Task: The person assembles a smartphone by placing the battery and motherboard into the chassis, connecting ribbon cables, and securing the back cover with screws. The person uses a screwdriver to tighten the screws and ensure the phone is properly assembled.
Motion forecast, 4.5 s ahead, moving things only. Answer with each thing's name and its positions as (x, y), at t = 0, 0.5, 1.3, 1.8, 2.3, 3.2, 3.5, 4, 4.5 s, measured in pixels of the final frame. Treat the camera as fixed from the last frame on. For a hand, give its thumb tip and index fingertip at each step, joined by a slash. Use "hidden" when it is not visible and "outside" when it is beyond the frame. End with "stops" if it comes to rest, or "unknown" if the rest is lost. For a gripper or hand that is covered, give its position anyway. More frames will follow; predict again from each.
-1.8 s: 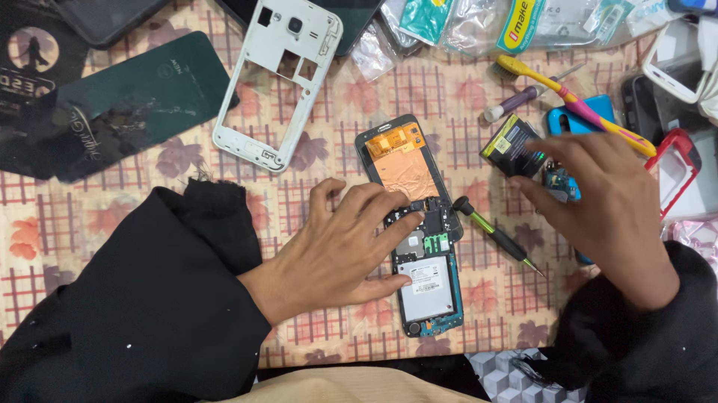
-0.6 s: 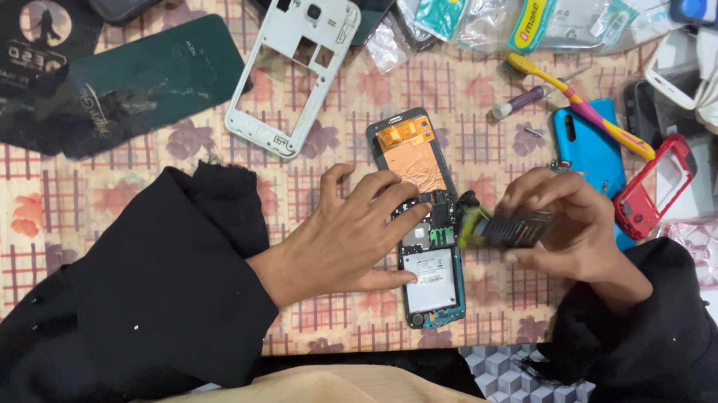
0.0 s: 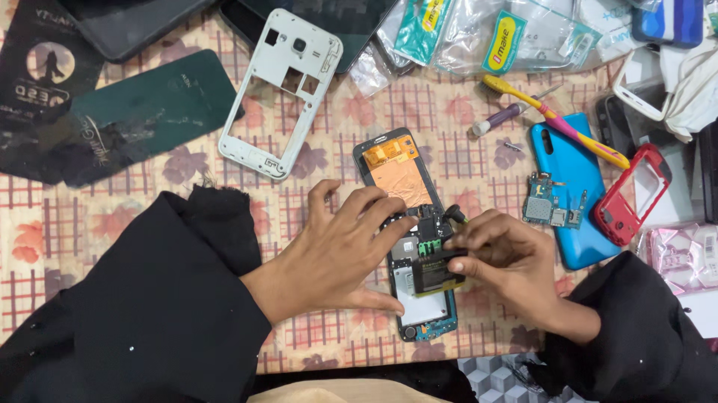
black phone battery with yellow stripe: (438, 272) (420, 293) (421, 289) (426, 302) (426, 302) (428, 309) (423, 301) stops
phone chassis: (418, 270) (417, 271) (419, 266) (424, 282) (424, 282) (426, 283) (424, 274) (422, 274) (421, 280)
green and black screwdriver: (457, 216) (457, 216) (457, 216) (457, 216) (457, 216) (457, 216) (457, 216) (457, 216) (501, 200)
left hand: (399, 316)/(403, 219) (395, 318)/(403, 218) (408, 311)/(401, 217) outside/(477, 320) outside/(463, 342) (424, 322)/(426, 279) (423, 328)/(422, 270) (421, 355)/(412, 228) (413, 361)/(420, 234)
right hand: (458, 265)/(469, 248) (431, 297)/(422, 265) (433, 328)/(419, 257) (472, 347)/(472, 271) (451, 347)/(446, 293) (441, 311)/(434, 282) (437, 312)/(427, 274) (441, 327)/(421, 285) (494, 203)/(491, 165)

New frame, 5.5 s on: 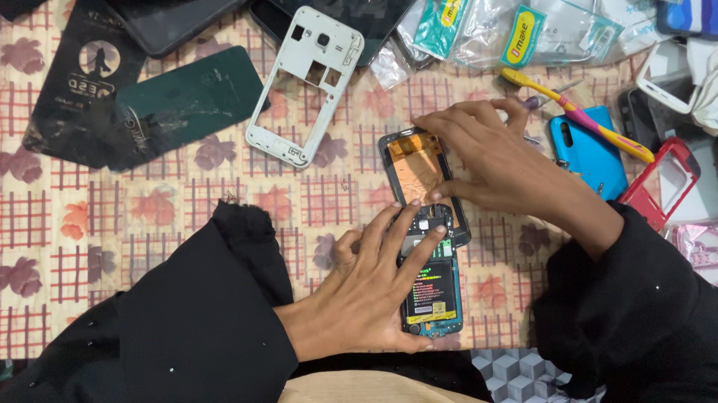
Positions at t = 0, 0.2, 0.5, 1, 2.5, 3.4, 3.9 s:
black phone battery with yellow stripe: (431, 292) (435, 280) (451, 243) (445, 244) (450, 229) stops
phone chassis: (431, 270) (435, 256) (450, 222) (444, 224) (447, 209) stops
copper-backed phone display: (423, 182) (422, 180) (418, 158) (409, 202) stops
left hand: (430, 349)/(432, 232) (433, 338)/(443, 220) (448, 307)/(454, 176) (391, 187)/(402, 157) (393, 177)/(393, 161) stops
right hand: (434, 205)/(420, 124) (436, 183)/(418, 130) (446, 236)/(445, 137) (467, 297)/(449, 160) (460, 253)/(473, 125) (477, 279)/(467, 127) (466, 276)/(478, 136)

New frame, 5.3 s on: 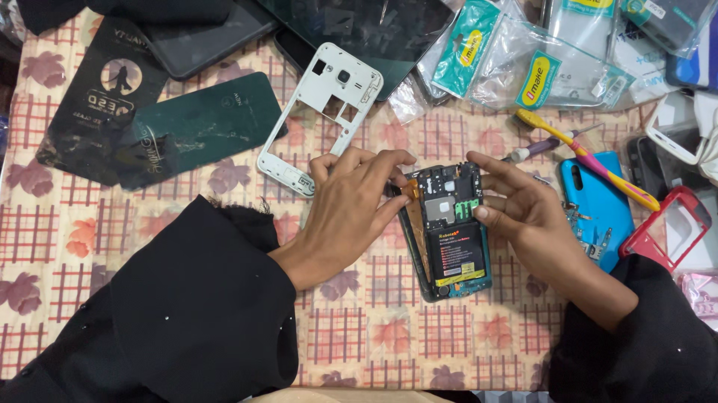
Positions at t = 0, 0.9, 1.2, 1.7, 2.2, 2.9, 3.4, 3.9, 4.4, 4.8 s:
black phone battery with yellow stripe: (457, 254) (459, 262) (456, 262) (459, 254) (469, 257) (477, 257) (481, 252) (481, 257) (466, 265) (471, 260)
phone chassis: (454, 231) (452, 239) (450, 239) (452, 232) (462, 236) (467, 238) (470, 230) (471, 234) (458, 242) (462, 237)
copper-backed phone display: (417, 231) (418, 240) (417, 241) (419, 244) (427, 249) (432, 253) (433, 246) stops
left hand: (405, 202)/(410, 162) (410, 209)/(399, 199) (407, 209)/(398, 195) (398, 195)/(404, 191) (415, 198)/(402, 203) (417, 207)/(408, 205) (407, 208)/(404, 185) (411, 218)/(405, 207) (412, 213)/(403, 203) (415, 217)/(409, 199)
right hand: (477, 212)/(468, 157) (467, 218)/(461, 161) (465, 218)/(457, 164) (463, 206)/(450, 156) (471, 205)/(455, 161) (475, 207)/(453, 165) (482, 200)/(467, 152) (485, 205)/(470, 158) (477, 216)/(465, 168) (478, 211)/(468, 166)

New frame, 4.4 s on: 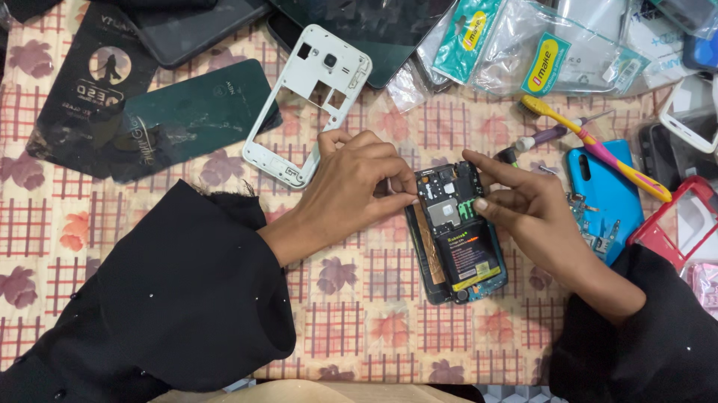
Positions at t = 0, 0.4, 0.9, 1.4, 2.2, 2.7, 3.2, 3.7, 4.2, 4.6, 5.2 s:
black phone battery with yellow stripe: (469, 256) (474, 252) (471, 257) (467, 255) (480, 259) (481, 256) (478, 256) (475, 257) (463, 251) (458, 255) (449, 258)
phone chassis: (461, 233) (465, 229) (461, 233) (457, 232) (473, 240) (475, 238) (471, 236) (469, 237) (458, 231) (454, 235) (448, 237)
copper-backed phone display: (426, 240) (430, 238) (428, 241) (429, 250) (442, 262) (441, 263) (440, 264) (435, 259) (428, 249) (425, 252) (418, 251)
left hand: (413, 204)/(403, 194) (416, 208)/(410, 190) (418, 208)/(408, 194) (412, 209)/(410, 190) (417, 209)/(407, 193) (420, 206)/(419, 193) (412, 202)/(413, 200) (419, 198)/(422, 189) (409, 188)/(424, 175) (418, 211)/(415, 186) (414, 220)/(416, 194)
right hand: (480, 206)/(469, 157) (482, 201)/(471, 155) (475, 207)/(461, 157) (474, 210)/(455, 157) (477, 209)/(454, 162) (476, 206)/(456, 158) (473, 210)/(455, 161) (474, 212)/(464, 165) (478, 241)/(472, 169) (481, 306)/(480, 193) (470, 313)/(468, 213)

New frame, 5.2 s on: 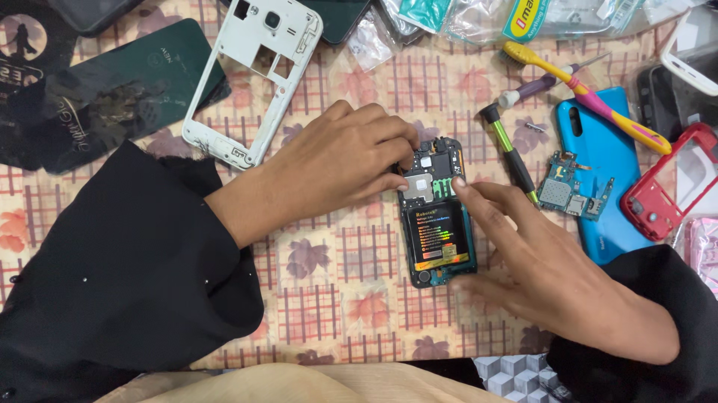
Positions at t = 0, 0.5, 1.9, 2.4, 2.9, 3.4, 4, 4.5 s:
black phone battery with yellow stripe: (438, 236) (446, 236) (443, 233) (444, 235) (455, 248) stops
phone chassis: (435, 213) (446, 214) (447, 212) (445, 214) (457, 229) stops
blue motherboard: (571, 191) (571, 191) (571, 191) (585, 186) (589, 172) (497, 227) (471, 109) (509, 166)
left hand: (400, 193)/(401, 164) (437, 260)/(427, 160) (421, 274)/(422, 160) (409, 276)/(432, 159) (431, 201)/(436, 125) (474, 216)/(488, 193) (429, 105)/(440, 94) (456, 189)/(461, 169)
right hand: (462, 291)/(459, 183) (465, 282)/(457, 172) (572, 148)/(565, 108) (585, 221)/(587, 142) (607, 161)/(615, 149) (507, 220)/(510, 186) (498, 189)/(477, 156) (525, 159)/(542, 120)

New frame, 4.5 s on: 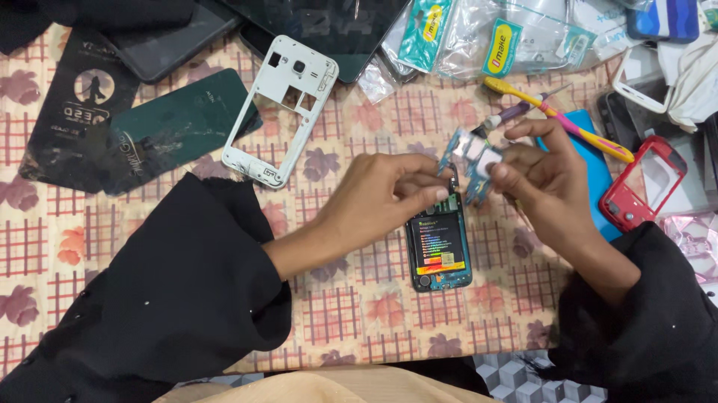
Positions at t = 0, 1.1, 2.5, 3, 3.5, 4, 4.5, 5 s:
blue motherboard: (472, 162) (453, 178) (434, 193) (435, 190) (440, 193) (458, 210) (468, 205) (443, 181)
left hand: (438, 192)/(441, 176) (429, 185)/(430, 161) (402, 178)/(412, 156) (407, 182)/(407, 169) (413, 203)/(410, 180) (446, 227)/(439, 200) (432, 235)/(459, 167) (411, 175)/(425, 156)
right hand: (496, 165)/(508, 132) (483, 181)/(480, 150) (475, 217)/(458, 205) (461, 208)/(455, 171) (469, 203)/(460, 173) (468, 220)/(468, 193) (511, 200)/(492, 192) (480, 195)/(470, 166)

